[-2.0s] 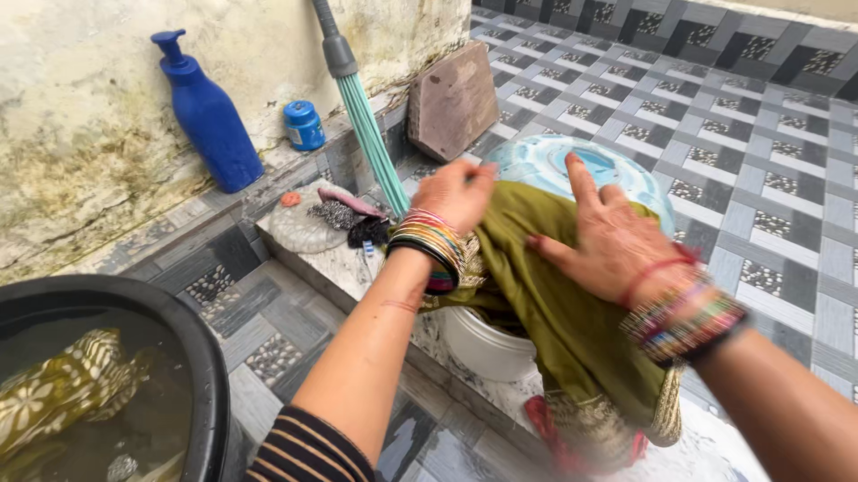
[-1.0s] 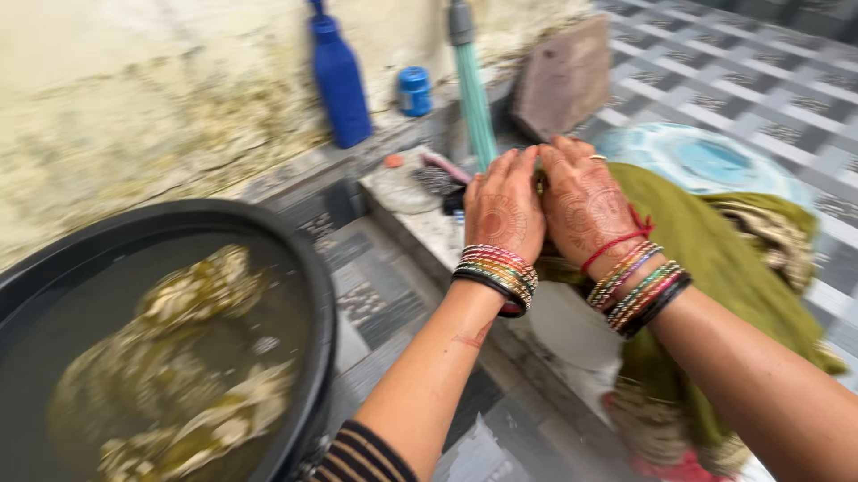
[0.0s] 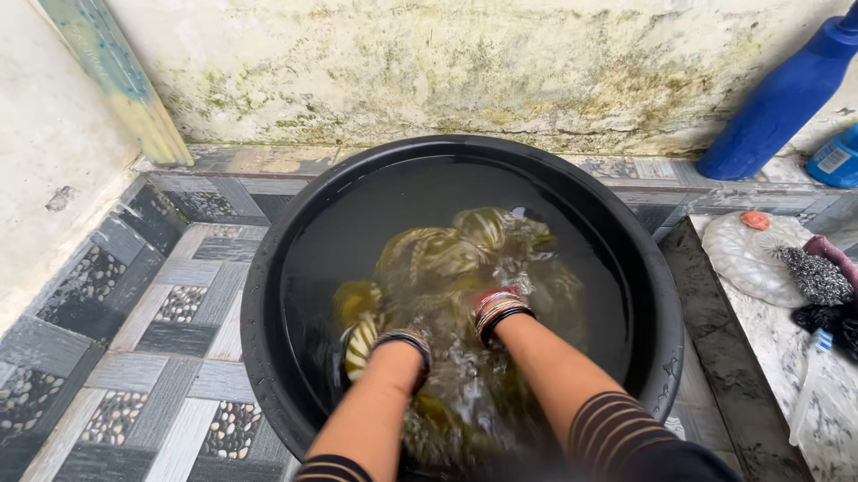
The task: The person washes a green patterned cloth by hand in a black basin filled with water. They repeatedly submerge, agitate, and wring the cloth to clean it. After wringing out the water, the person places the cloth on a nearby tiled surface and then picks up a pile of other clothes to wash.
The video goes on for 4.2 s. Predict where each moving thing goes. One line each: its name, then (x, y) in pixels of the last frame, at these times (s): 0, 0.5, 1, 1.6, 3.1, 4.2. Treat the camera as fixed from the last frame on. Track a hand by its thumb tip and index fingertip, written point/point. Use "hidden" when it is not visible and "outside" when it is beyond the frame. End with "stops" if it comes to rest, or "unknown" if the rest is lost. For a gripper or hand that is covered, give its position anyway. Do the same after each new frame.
green cloth with white leaf pattern: (449, 288) (434, 309) (437, 318) (437, 274) (447, 304) (422, 248)
left hand: (429, 360)/(404, 331) (396, 313)/(368, 299) (434, 291)/(431, 294) (414, 257)/(421, 255) (367, 259)/(369, 235) (411, 331)/(405, 320)
right hand: (486, 306)/(482, 292) (574, 194)/(583, 165) (475, 326)/(468, 323) (438, 248)/(430, 252) (480, 239)/(501, 227) (492, 261)/(487, 266)

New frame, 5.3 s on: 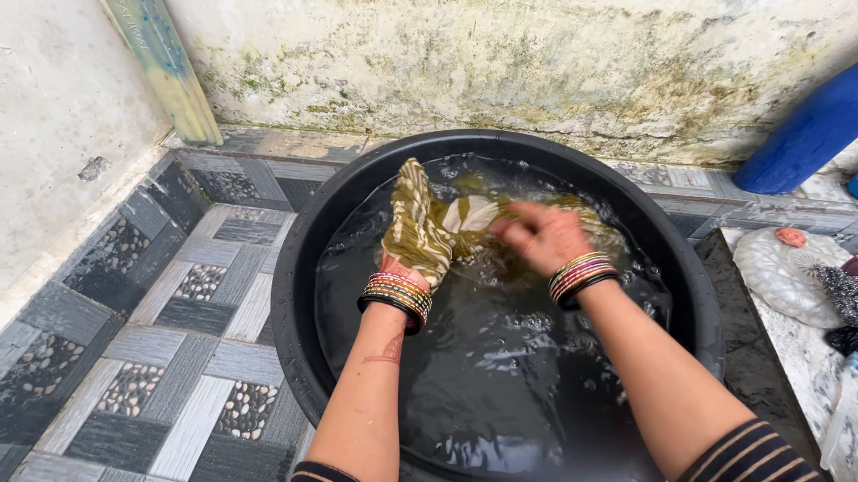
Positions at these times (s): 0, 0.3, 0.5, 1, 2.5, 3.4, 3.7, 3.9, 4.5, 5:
green cloth with white leaf pattern: (463, 221) (456, 229) (469, 229) (469, 230) (496, 230) (485, 241) (489, 243) (491, 241) (485, 265) (476, 250)
left hand: (435, 242)/(421, 215) (401, 255)/(385, 240) (392, 282)/(378, 280) (395, 239)/(401, 245) (426, 239)/(411, 237) (461, 228)/(459, 215) (470, 232)/(469, 215) (470, 249)/(469, 206) (488, 246)/(482, 236) (448, 204)/(441, 204)
right hand: (505, 237)/(507, 223) (540, 214)/(530, 208) (631, 177)/(622, 174) (528, 244)/(542, 223) (605, 167)/(592, 173) (514, 224)/(504, 211) (544, 193)/(528, 190) (545, 187)/(530, 175) (493, 234)/(489, 223) (510, 247)/(508, 244)

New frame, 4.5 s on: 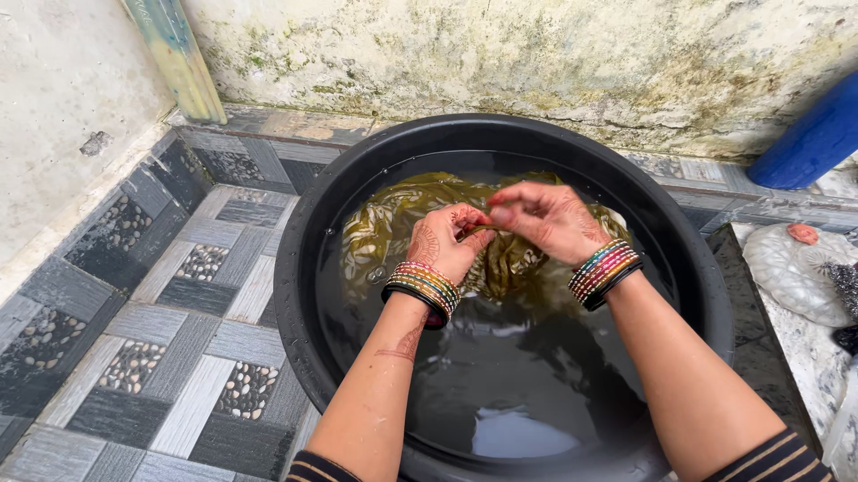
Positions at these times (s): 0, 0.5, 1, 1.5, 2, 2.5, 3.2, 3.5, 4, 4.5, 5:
green cloth with white leaf pattern: (489, 252) (480, 236) (497, 236) (483, 237) (473, 232) (482, 236) (483, 237) (482, 248) (464, 233) (488, 252) (478, 236)
left hand: (493, 232)/(486, 222) (452, 188)/(446, 187) (469, 199)/(444, 188) (411, 199)/(411, 188) (504, 247)/(476, 189) (408, 179)/(413, 184) (426, 179)/(414, 178) (481, 207)/(473, 202) (357, 168)/(372, 173) (486, 217)/(459, 191) (468, 306)/(465, 288)
right hand: (499, 220)/(494, 209) (515, 234)/(513, 230) (528, 189)/(536, 180) (532, 229)/(529, 214) (491, 229)/(498, 207) (510, 222)/(511, 228) (518, 194)/(515, 190) (504, 216)/(503, 207) (514, 191)/(506, 180) (517, 198)/(506, 189) (486, 282)/(496, 264)

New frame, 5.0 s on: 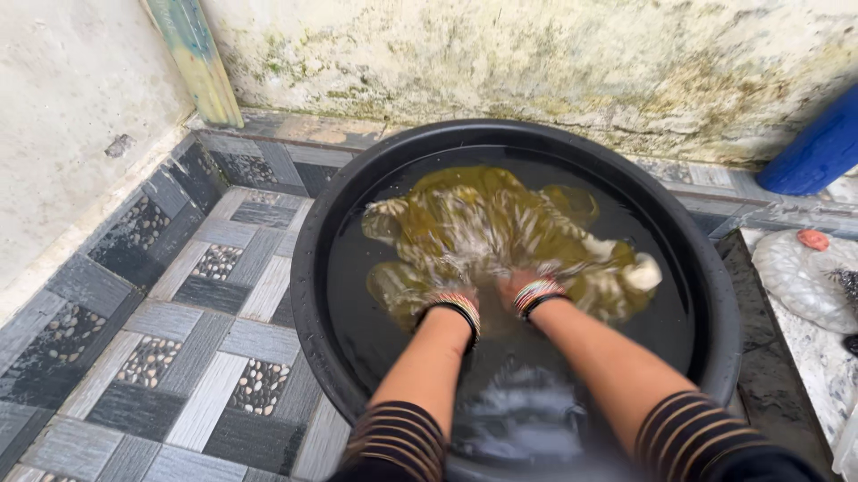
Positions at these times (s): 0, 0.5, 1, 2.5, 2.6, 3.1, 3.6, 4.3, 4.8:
green cloth with white leaf pattern: (489, 241) (497, 265) (494, 274) (503, 281) (503, 282) (499, 266) (511, 284) (504, 290) (503, 290)
left hand: (478, 311)/(475, 293) (461, 188)/(441, 172) (493, 207)/(483, 210) (505, 218)/(502, 194) (495, 223)/(495, 205) (467, 184)/(472, 195) (519, 256)/(531, 270) (496, 210)/(508, 207) (493, 218)/(504, 208)
right hand: (495, 288)/(507, 270) (519, 198)/(516, 194) (510, 209)/(517, 212) (506, 218)/(506, 203) (496, 225)/(497, 211) (526, 218)/(508, 218) (547, 217)/(541, 215) (519, 267)/(496, 254) (492, 288)/(474, 278)

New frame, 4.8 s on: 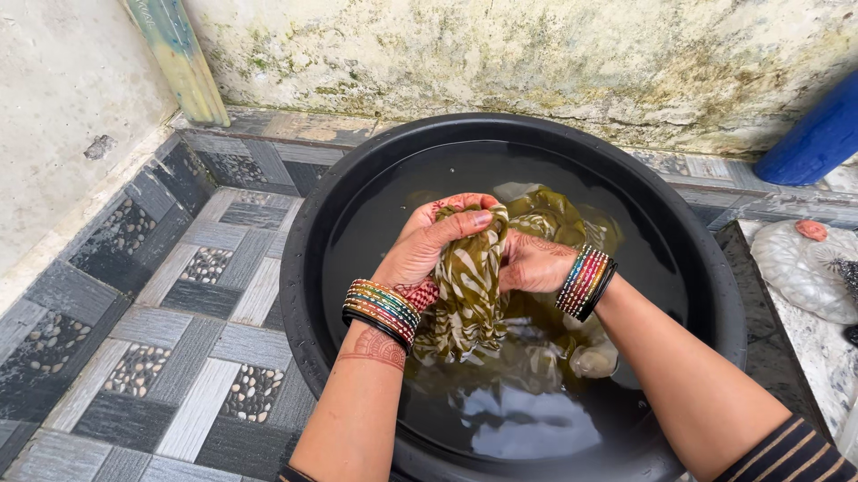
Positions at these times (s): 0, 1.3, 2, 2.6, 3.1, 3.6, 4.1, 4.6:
left hand: (481, 216)/(492, 206) (477, 224)/(471, 219) (452, 252)/(449, 242) (435, 205)/(419, 202) (432, 199)/(419, 197) (444, 202)/(432, 202) (427, 208)/(416, 202) (415, 212)/(408, 201)
right hand: (484, 286)/(465, 276) (503, 244)/(497, 233) (493, 276)/(487, 265) (467, 268)/(469, 251) (468, 245)/(458, 229) (473, 228)/(469, 217) (489, 206)/(490, 203) (492, 236)/(487, 226)

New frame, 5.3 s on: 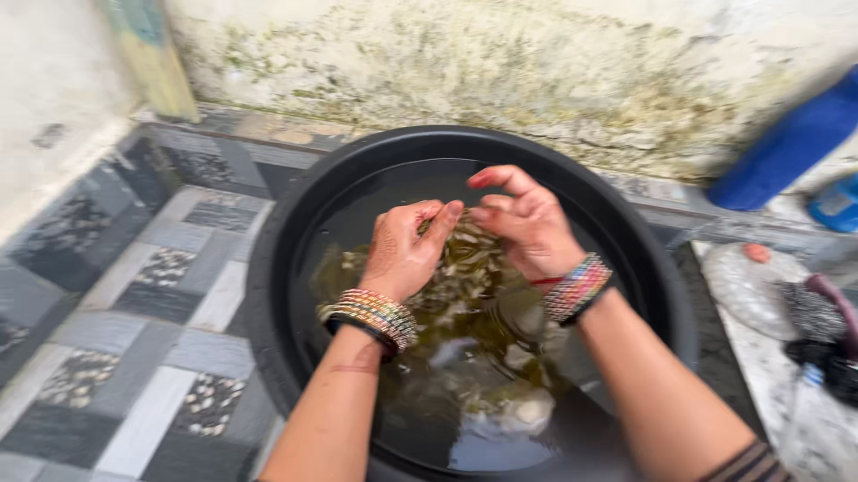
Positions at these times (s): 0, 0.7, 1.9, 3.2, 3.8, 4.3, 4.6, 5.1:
green cloth with white leaf pattern: (463, 295) (469, 285) (457, 273) (468, 299) (475, 297) (474, 301) (470, 312) (472, 313)
left hand: (458, 203)/(435, 233) (450, 194)/(450, 230) (392, 162)/(416, 180) (406, 181)/(411, 188) (461, 209)/(434, 192) (418, 176)/(417, 210) (439, 196)/(447, 216) (454, 205)/(437, 223)
right hand: (474, 216)/(474, 190) (492, 181)/(496, 195) (461, 155)/(451, 149) (487, 226)/(479, 226) (501, 182)/(487, 180) (501, 228)/(499, 240) (496, 217)/(478, 204) (480, 228)/(471, 198)

